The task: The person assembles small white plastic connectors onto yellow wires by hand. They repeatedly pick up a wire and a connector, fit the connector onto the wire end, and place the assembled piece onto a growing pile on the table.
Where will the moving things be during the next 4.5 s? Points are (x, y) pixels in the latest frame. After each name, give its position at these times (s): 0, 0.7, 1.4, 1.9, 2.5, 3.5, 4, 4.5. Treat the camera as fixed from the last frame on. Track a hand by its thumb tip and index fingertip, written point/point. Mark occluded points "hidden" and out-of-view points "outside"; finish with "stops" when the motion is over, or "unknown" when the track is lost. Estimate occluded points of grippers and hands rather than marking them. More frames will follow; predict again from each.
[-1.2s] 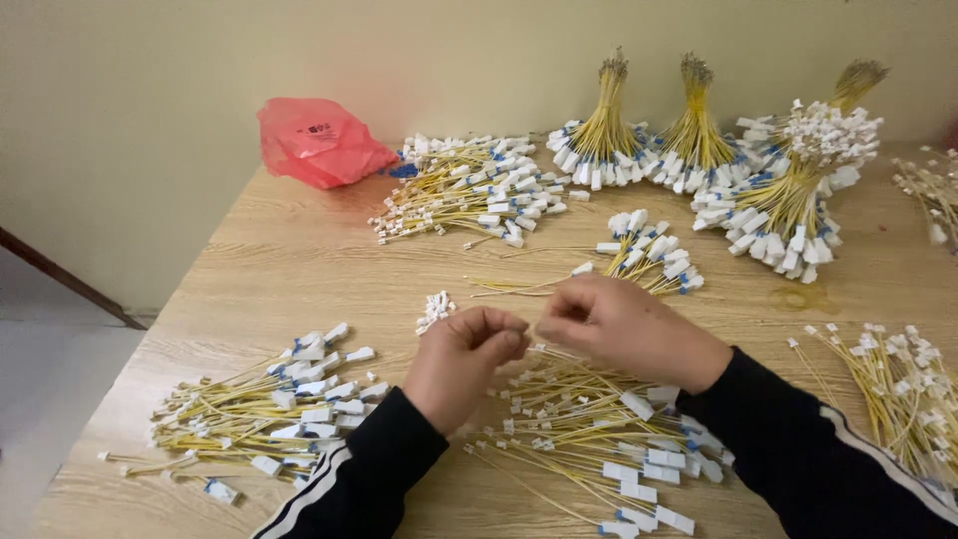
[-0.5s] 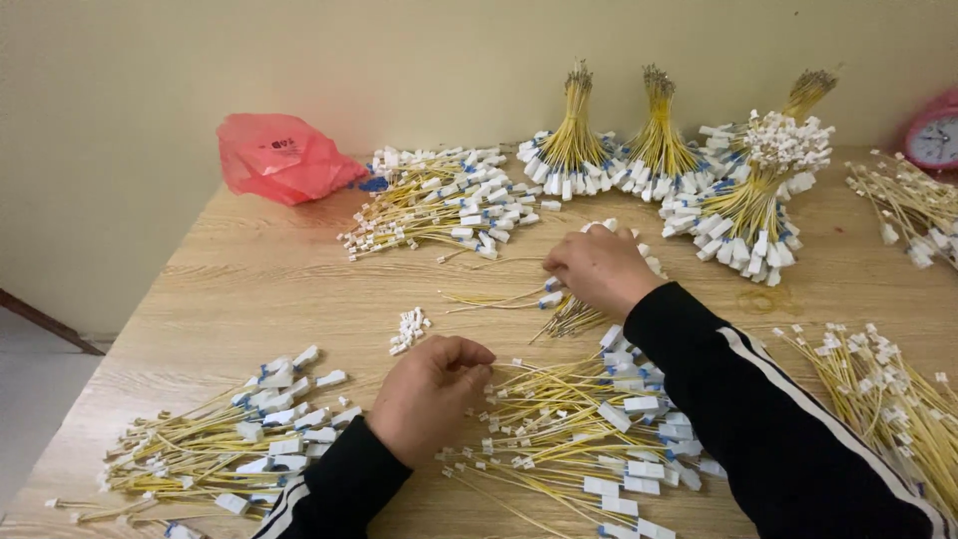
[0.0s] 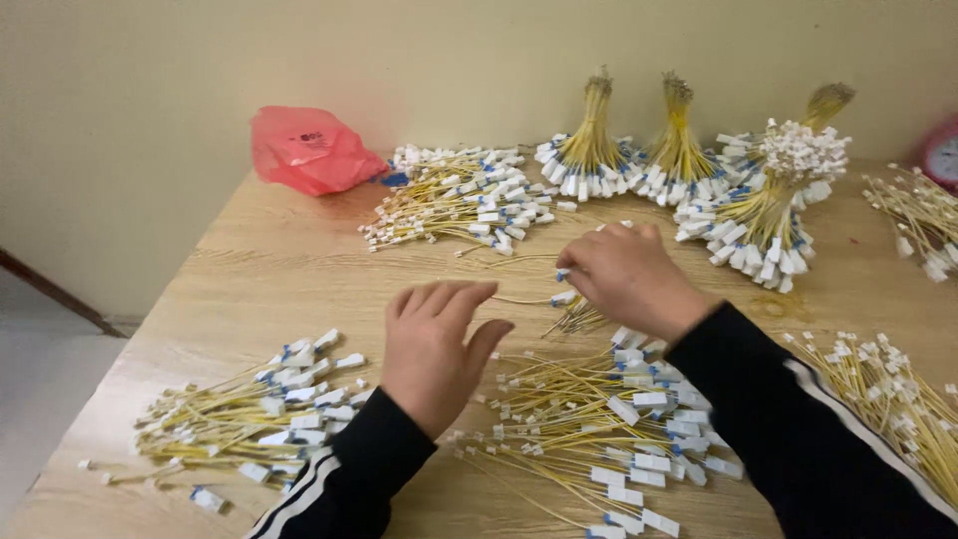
yellow wire with white and blue plug: (527, 259) (536, 320) (497, 324) (508, 318) (503, 320) (519, 326) (529, 325) (511, 330)
left hand: (508, 323)/(496, 287) (460, 332)/(461, 337) (466, 314)/(492, 329) (487, 327)/(493, 328) (480, 319)/(487, 321) (444, 320)/(445, 308) (460, 313)/(456, 308) (467, 319)/(479, 308)
right hand: (568, 277)/(566, 270) (580, 312)/(571, 309) (509, 326)/(511, 338) (512, 317)/(513, 323) (515, 324)/(515, 325) (513, 333)/(510, 332) (522, 332)/(521, 331) (507, 334)/(514, 337)

